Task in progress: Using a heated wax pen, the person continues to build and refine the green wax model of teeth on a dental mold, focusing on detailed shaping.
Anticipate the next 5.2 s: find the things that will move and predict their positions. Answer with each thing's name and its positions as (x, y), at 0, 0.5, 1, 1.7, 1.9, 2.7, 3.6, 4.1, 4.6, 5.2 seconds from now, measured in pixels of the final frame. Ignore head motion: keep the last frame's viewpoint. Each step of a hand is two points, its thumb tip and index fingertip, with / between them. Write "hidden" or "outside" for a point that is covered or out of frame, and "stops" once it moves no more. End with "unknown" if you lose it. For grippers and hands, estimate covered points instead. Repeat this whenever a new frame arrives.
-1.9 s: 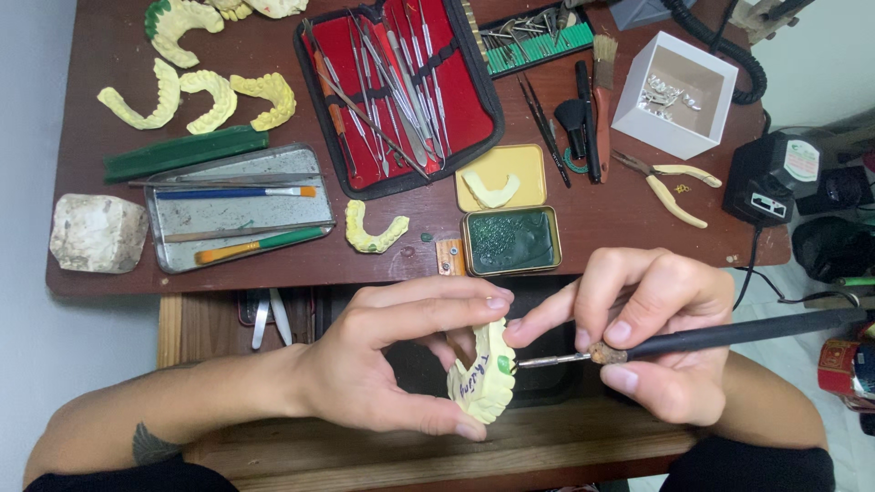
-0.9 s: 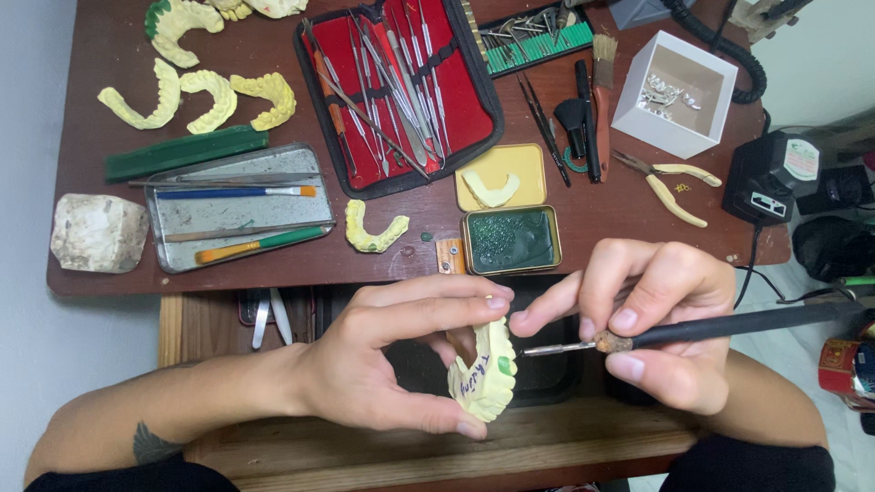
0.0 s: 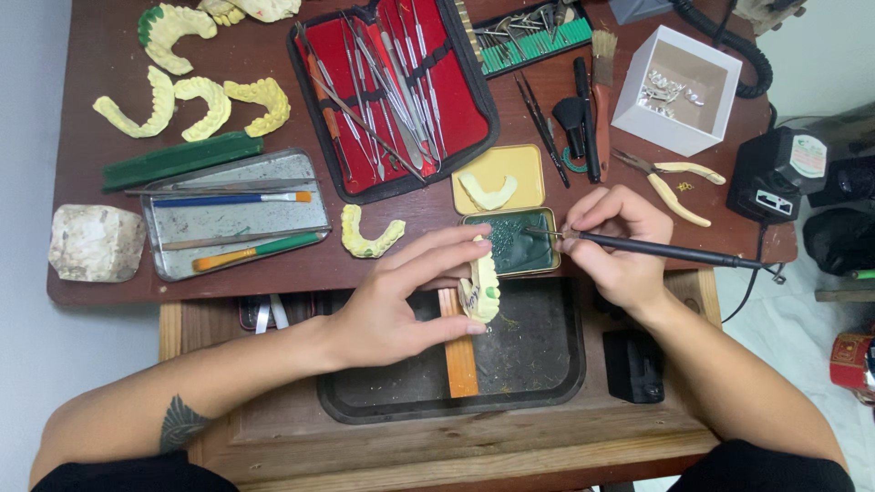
black heated wax pen: (651, 249) (631, 252) stops
right hand: (558, 239)/(585, 232) (554, 239)/(573, 238) (547, 235)/(562, 235) stops

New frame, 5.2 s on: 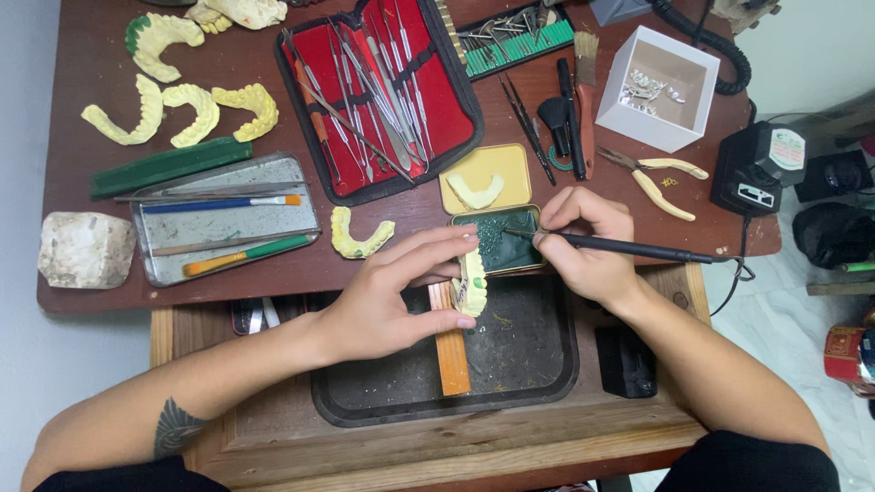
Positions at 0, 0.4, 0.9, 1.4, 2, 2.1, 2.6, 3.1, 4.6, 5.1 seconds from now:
yellow dental mold with green wax tooth and handwriting: (472, 283) (472, 283) (472, 283) (472, 283) (472, 283) (472, 283) (472, 283) (471, 286) (466, 341) (465, 343)
black heated wax pen: (612, 245) (613, 244) (613, 246) (613, 246) (613, 246) (613, 246) (613, 246) (652, 254) (647, 321) (645, 320)
left hand: (474, 326)/(476, 244) (474, 325)/(475, 245) (475, 326)/(478, 245) (475, 326)/(479, 244) (476, 327)/(478, 244) (476, 327)/(478, 244) (474, 326)/(479, 244) (473, 332)/(476, 246) (462, 398)/(468, 292) (462, 401)/(467, 294)
right hand: (536, 229)/(548, 232) (538, 229)/(551, 232) (537, 228)/(549, 234) (537, 228)/(549, 232) (534, 229)/(548, 232) (536, 229)/(549, 232) (536, 229)/(549, 232) (567, 238)/(585, 233) (577, 347)/(580, 325) (576, 347)/(579, 324)

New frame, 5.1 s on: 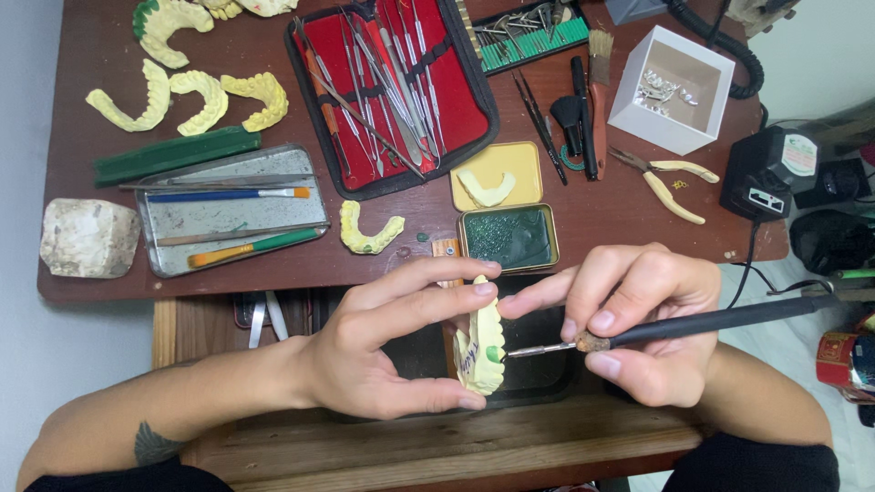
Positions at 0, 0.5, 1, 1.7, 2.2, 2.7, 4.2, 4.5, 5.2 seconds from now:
yellow dental mold with green wax tooth and handwriting: (481, 344) (481, 346) (482, 346) (482, 347) (481, 347) (481, 348) (482, 348) (483, 349) (476, 326)
black heated wax pen: (673, 327) (673, 327) (675, 327) (672, 328) (671, 327) (671, 328) (670, 327) (666, 328) (713, 268)
left hand: (477, 403)/(486, 295) (475, 406)/(486, 295) (476, 408)/(487, 295) (475, 408)/(485, 294) (476, 409)/(486, 297) (476, 409)/(486, 297) (476, 410)/(486, 297) (475, 411)/(485, 298) (476, 382)/(478, 289)
right hand: (598, 351)/(604, 329) (600, 352)/(608, 330) (601, 352)/(610, 331) (598, 352)/(606, 330) (597, 353)/(605, 332) (597, 355)/(604, 334) (596, 353)/(605, 332) (597, 353)/(606, 333) (652, 281)/(663, 251)

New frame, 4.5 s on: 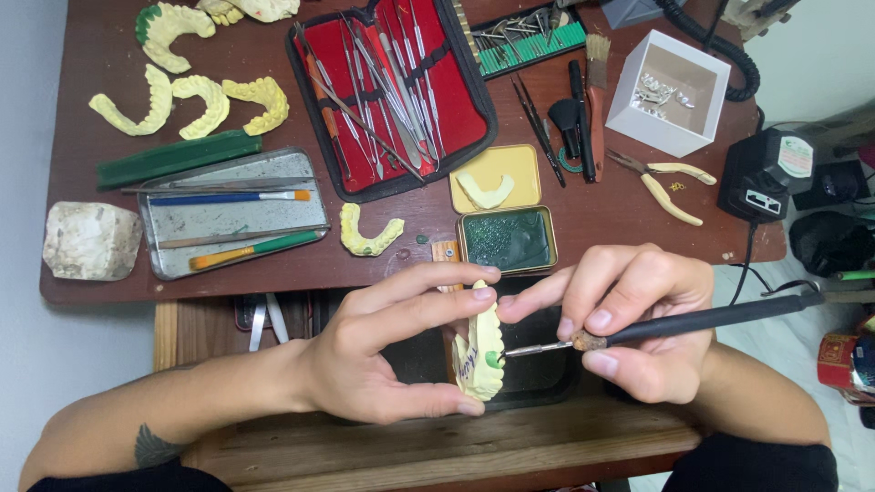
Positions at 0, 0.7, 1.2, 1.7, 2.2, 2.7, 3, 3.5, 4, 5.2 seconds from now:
yellow dental mold with green wax tooth and handwriting: (481, 348) (475, 326) (445, 317) (452, 300) (465, 290) stops
black heated wax pen: (662, 327) (708, 267) (643, 242) (625, 245) (620, 246) stops
left hand: (474, 410)/(484, 298) (475, 382)/(476, 289) (471, 361)/(434, 288) (461, 311)/(452, 293) (463, 306)/(462, 286) (464, 311)/(466, 292) (465, 313)/(467, 294) (465, 311)/(467, 293) (469, 307)/(472, 289) (468, 310)/(466, 292)
right hand: (594, 352)/(603, 332) (648, 281)/(658, 251) (568, 235)/(590, 225) (554, 231)/(570, 222) (547, 228)/(563, 225) stops

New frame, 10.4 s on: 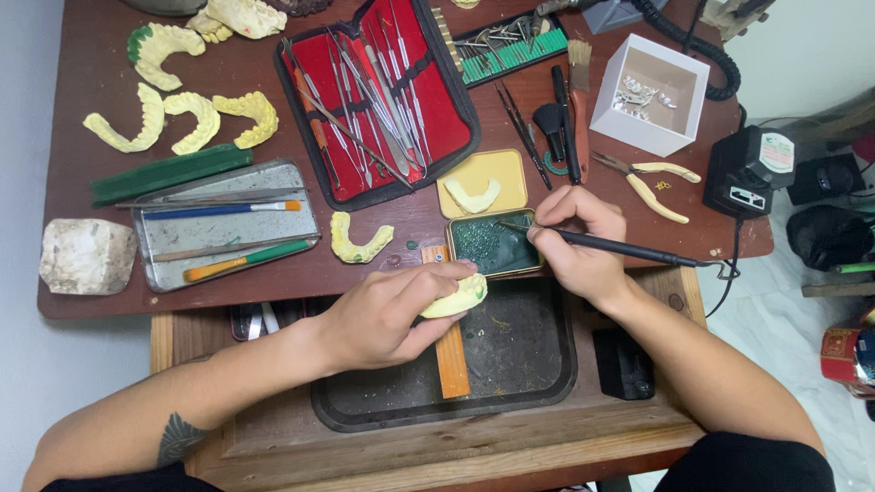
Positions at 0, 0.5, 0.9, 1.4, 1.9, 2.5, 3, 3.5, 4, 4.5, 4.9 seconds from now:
yellow dental mold with green wax tooth and handwriting: (457, 295) (457, 295) (456, 294) (457, 295) (457, 296) (457, 296) (457, 295) (447, 305) (437, 342) (439, 354) (438, 355)
black heated wax pen: (602, 243) (602, 243) (602, 242) (602, 242) (602, 243) (602, 244) (602, 243) (679, 280) (636, 326) (638, 333) (638, 337)
left hand: (458, 310)/(453, 295) (458, 310)/(453, 295) (458, 310)/(454, 295) (458, 310)/(453, 295) (456, 310)/(452, 294) (458, 310)/(453, 295) (457, 310)/(453, 295) (450, 325)/(438, 299) (430, 348)/(428, 330) (437, 367)/(430, 339) (434, 364)/(431, 337)
right hand: (531, 223)/(543, 228) (531, 223)/(543, 228) (531, 223)/(543, 228) (532, 223)/(544, 228) (530, 224)/(542, 229) (530, 224)/(542, 229) (531, 223)/(541, 227) (609, 277)/(625, 256) (570, 349)/(582, 321) (567, 353)/(584, 328) (562, 357)/(582, 333)

